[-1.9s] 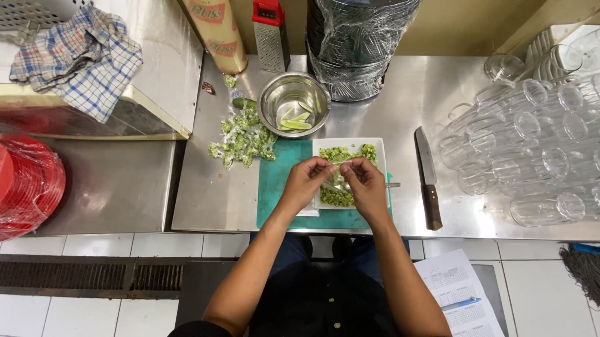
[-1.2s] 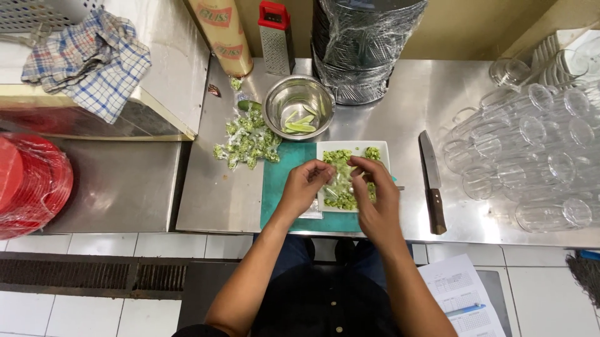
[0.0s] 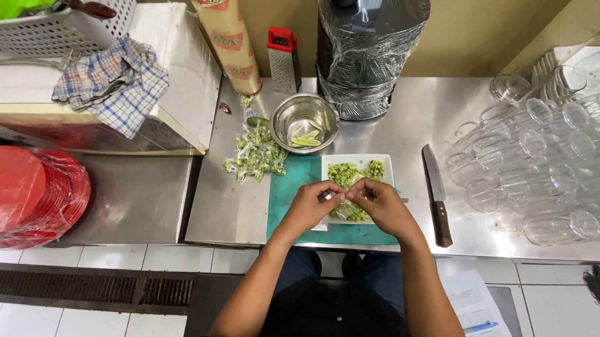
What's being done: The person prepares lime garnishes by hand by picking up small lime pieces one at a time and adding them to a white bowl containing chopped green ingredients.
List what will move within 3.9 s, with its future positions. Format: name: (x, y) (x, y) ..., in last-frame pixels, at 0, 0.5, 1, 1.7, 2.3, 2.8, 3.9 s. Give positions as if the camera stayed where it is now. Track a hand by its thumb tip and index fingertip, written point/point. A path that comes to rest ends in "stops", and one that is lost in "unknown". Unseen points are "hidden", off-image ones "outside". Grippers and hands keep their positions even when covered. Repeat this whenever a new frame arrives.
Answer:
small clear plastic bag: (344, 204) (342, 203) (347, 192) (344, 189) (343, 197) (345, 204) (343, 194)
left hand: (343, 200)/(346, 195) (341, 198)/(343, 185) (336, 189)/(335, 185) (338, 187)/(341, 189) (337, 190)/(340, 191) (339, 193)/(341, 193) (333, 195)/(339, 181)
right hand: (347, 196)/(345, 193) (350, 194)/(352, 210) (353, 183)/(360, 191) (342, 195)/(345, 196) (347, 196)/(351, 189) (352, 203)/(346, 188) (350, 194)/(357, 182)

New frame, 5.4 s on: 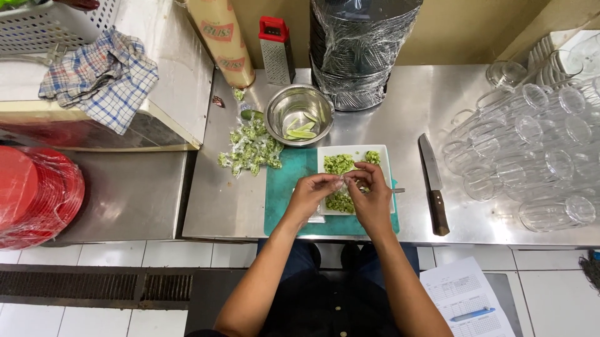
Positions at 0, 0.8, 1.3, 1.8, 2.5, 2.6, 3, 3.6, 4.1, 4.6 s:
metal spoon: (396, 190) (396, 190) (373, 191) (372, 171) (370, 175) (371, 173) (382, 171) (368, 175) (358, 179) (363, 175)
left hand: (342, 184)/(342, 177) (334, 181)/(336, 176) (330, 178)/(334, 173) (327, 177)/(329, 172) (328, 178)/(331, 173) (328, 178)/(331, 173) (332, 178)/(335, 174) (344, 184)/(344, 177) (346, 186)/(347, 180) (340, 185)/(342, 182)
right hand: (349, 180)/(356, 164) (363, 179)/(354, 176) (390, 183)/(394, 186) (377, 171)/(373, 169) (382, 171)/(368, 173) (388, 170)/(372, 170) (398, 165)/(381, 166) (374, 164)/(360, 173) (366, 167)/(352, 177) (378, 165)/(364, 171)

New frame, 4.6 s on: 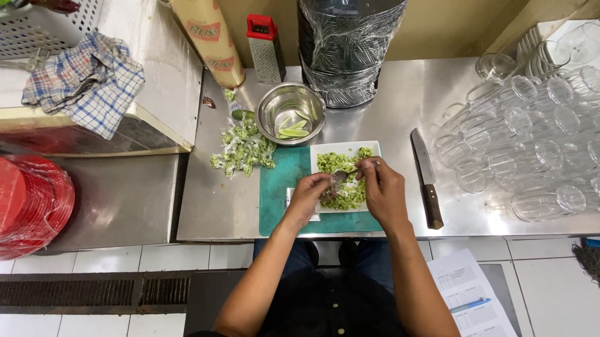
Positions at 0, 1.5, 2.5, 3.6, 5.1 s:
metal spoon: (353, 172) (367, 166) (357, 175) (339, 195) (355, 198)
left hand: (333, 183)/(336, 179) (324, 180)/(322, 175) (319, 175)/(323, 173) (336, 189)/(337, 181) (325, 184)/(329, 178)
right hand: (369, 161)/(357, 168) (378, 163)/(370, 166) (374, 168)/(360, 172) (358, 175)/(347, 183) (368, 183)/(362, 185)

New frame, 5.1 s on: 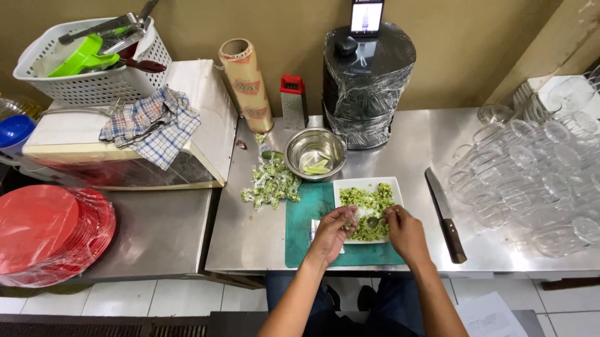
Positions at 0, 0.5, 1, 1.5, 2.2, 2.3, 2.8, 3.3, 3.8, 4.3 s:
metal spoon: (382, 219) (371, 207) (386, 189) (383, 186) (382, 191) (385, 190) (393, 201) (397, 211) stops
left hand: (350, 212)/(354, 208) (340, 206)/(350, 204) (353, 208)/(358, 204) (363, 211)/(362, 207) (363, 213)/(365, 207) (360, 211)/(362, 205) (354, 206)/(357, 199) (353, 207)/(355, 204) (359, 210)/(359, 207) (362, 213)/(357, 213)
right hand: (390, 212)/(384, 216) (391, 205)/(378, 212) (414, 193)/(398, 198) (396, 194)/(384, 201) (384, 195)/(374, 204) (389, 195)/(378, 202) (400, 214)/(396, 215) (419, 220)/(420, 225) (361, 215)/(360, 225) (359, 219)/(359, 210)

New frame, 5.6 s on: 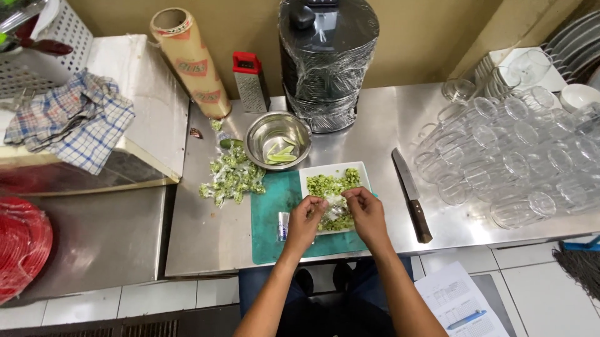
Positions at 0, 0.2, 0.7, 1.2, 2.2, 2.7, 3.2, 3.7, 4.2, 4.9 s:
left hand: (327, 202)/(327, 205) (325, 203)/(328, 206) (328, 214)/(337, 215) (328, 223)/(340, 220) (332, 217)/(337, 226) (331, 217)/(338, 221) (334, 219)/(341, 220) (332, 218)/(340, 221) (331, 218)/(341, 217) (322, 210)/(322, 223)
right hand: (348, 197)/(340, 197) (332, 205)/(331, 199) (338, 202)/(334, 202) (340, 206)/(336, 204) (341, 202)/(338, 203) (337, 209)/(334, 204) (340, 203)/(336, 206) (339, 204)/(337, 208) (337, 207)/(335, 204) (337, 212)/(318, 194)

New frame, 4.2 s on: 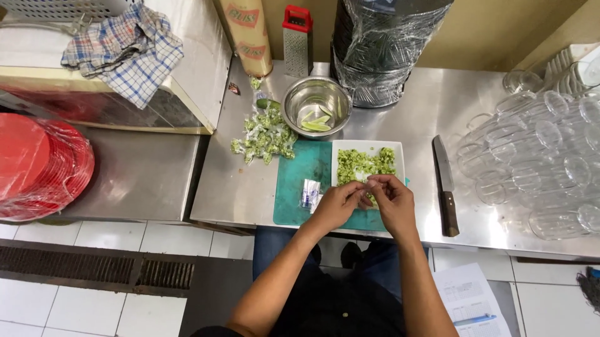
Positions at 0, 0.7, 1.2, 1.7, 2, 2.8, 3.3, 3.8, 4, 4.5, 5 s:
small clear plastic bag: (367, 190) (358, 185) (361, 184) (352, 175) (352, 171) (361, 204) (351, 181) (344, 184) (345, 187) (345, 179) (345, 181)
left hand: (362, 192)/(373, 192) (354, 182)/(351, 195) (357, 188)/(358, 184) (347, 171)/(350, 167) (357, 168)/(361, 163) (358, 204)/(362, 203) (351, 175)/(354, 175) (342, 178)/(344, 171) (346, 180)/(348, 176) (347, 181)/(349, 178) (344, 175)/(344, 170)
right hand: (370, 182)/(368, 179) (370, 187)/(354, 165) (366, 175)/(367, 196) (359, 175)/(358, 185) (354, 174)/(350, 181) (352, 200)/(347, 202) (352, 172)/(347, 180) (349, 174)/(348, 174) (350, 176)/(350, 175) (350, 177)/(353, 178) (347, 176)/(348, 176)

